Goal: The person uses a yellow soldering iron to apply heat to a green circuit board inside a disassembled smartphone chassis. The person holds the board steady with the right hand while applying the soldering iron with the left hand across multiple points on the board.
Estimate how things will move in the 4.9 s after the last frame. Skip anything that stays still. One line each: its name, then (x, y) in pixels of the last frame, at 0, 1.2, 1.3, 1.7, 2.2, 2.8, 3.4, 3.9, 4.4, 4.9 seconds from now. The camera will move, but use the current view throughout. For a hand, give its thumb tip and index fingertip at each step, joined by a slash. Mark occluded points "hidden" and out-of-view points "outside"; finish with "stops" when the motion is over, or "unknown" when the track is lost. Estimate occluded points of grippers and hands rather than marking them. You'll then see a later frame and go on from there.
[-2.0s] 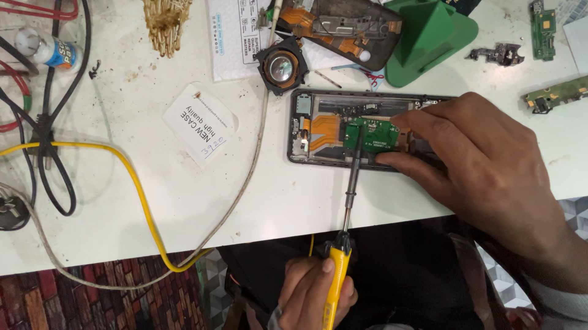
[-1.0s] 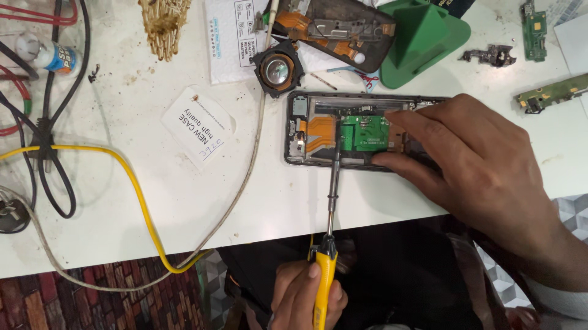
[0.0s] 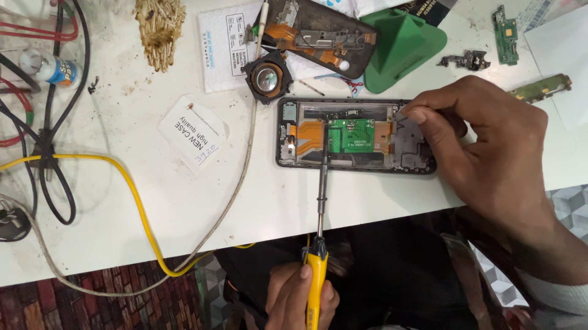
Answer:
yellow soldering iron: (318, 249) (338, 239) (337, 238) (321, 239) (322, 234) (315, 228) (321, 228) (338, 230) (340, 230) (329, 228)
left hand: (331, 280)/(307, 262) (345, 264)/(328, 250) (345, 263)/(327, 249) (319, 266)/(305, 248) (321, 262)/(306, 241) (309, 256)/(296, 234) (320, 257)/(305, 239) (344, 255)/(330, 246) (349, 257)/(336, 247) (329, 257)/(313, 241)
right hand: (417, 112)/(419, 106) (401, 118)/(425, 102) (402, 118)/(425, 102) (401, 118)/(425, 102) (402, 119)/(425, 104) (402, 119)/(421, 106) (406, 114)/(418, 104) stops

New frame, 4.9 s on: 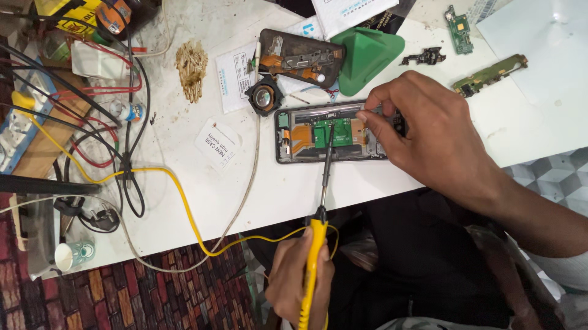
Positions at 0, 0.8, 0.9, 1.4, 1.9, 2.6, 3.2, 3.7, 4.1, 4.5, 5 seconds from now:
yellow soldering iron: (320, 218) (303, 215) (303, 215) (305, 213) (306, 212) (313, 214) (324, 214) (328, 214) (313, 214) (299, 212) (294, 211)
left hand: (322, 243)/(306, 228) (295, 240)/(288, 225) (295, 239)/(288, 224) (298, 237)/(290, 221) (301, 235)/(292, 221) (312, 236)/(299, 221) (333, 237)/(317, 224) (337, 234)/(324, 226) (315, 241)/(299, 224) (291, 235)/(287, 221) (281, 232)/(281, 218)

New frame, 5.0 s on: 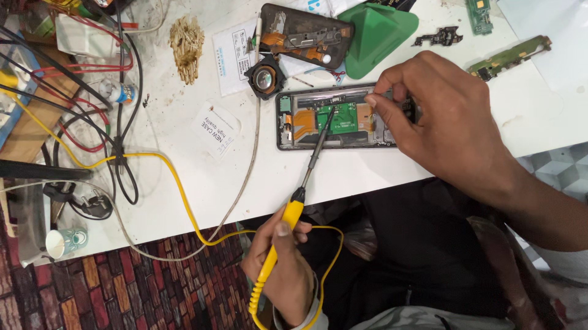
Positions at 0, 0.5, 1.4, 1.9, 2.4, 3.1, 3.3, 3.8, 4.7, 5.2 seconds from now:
yellow soldering iron: (297, 200) (327, 204) (261, 215) (170, 154) (188, 133) (196, 124) (188, 129) (193, 124) (309, 139) (303, 173)
left hand: (283, 221)/(283, 206) (336, 231)/(318, 217) (258, 243)/(243, 225) (188, 180)/(165, 168) (208, 154)/(182, 138) (213, 145)/(189, 127) (207, 144)/(180, 129) (211, 144)/(187, 129) (316, 145)/(305, 132) (310, 204)/(294, 190)
right hand: (375, 100)/(383, 94) (375, 100)/(383, 92) (371, 98)/(381, 89) (394, 108)/(409, 99) (396, 105)/(411, 93) (399, 102)/(419, 99) (402, 105)/(418, 97) (412, 100)/(422, 85) (402, 100)/(417, 89) (397, 90)/(403, 86)

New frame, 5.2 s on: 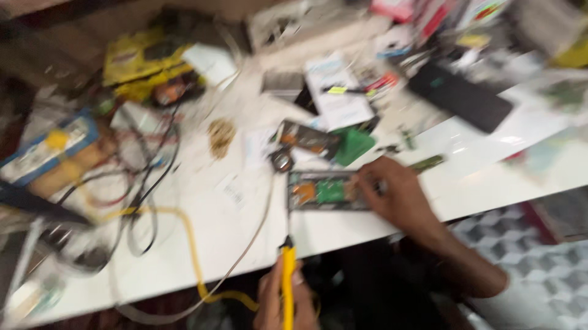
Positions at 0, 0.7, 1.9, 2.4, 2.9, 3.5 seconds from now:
yellow soldering iron: (288, 248) (307, 262) (319, 257) (318, 255) (294, 258) (304, 236)
left hand: (293, 277)/(280, 263) (307, 286)/(297, 269) (326, 277)/(316, 265) (325, 278)/(313, 263) (291, 285)/(282, 268) (305, 260)/(295, 243)
right hand: (358, 181)/(361, 178) (344, 181)/(352, 178) (343, 181)/(351, 179) (344, 179)/(352, 177) (343, 179)/(351, 179) (386, 154)/(394, 147)

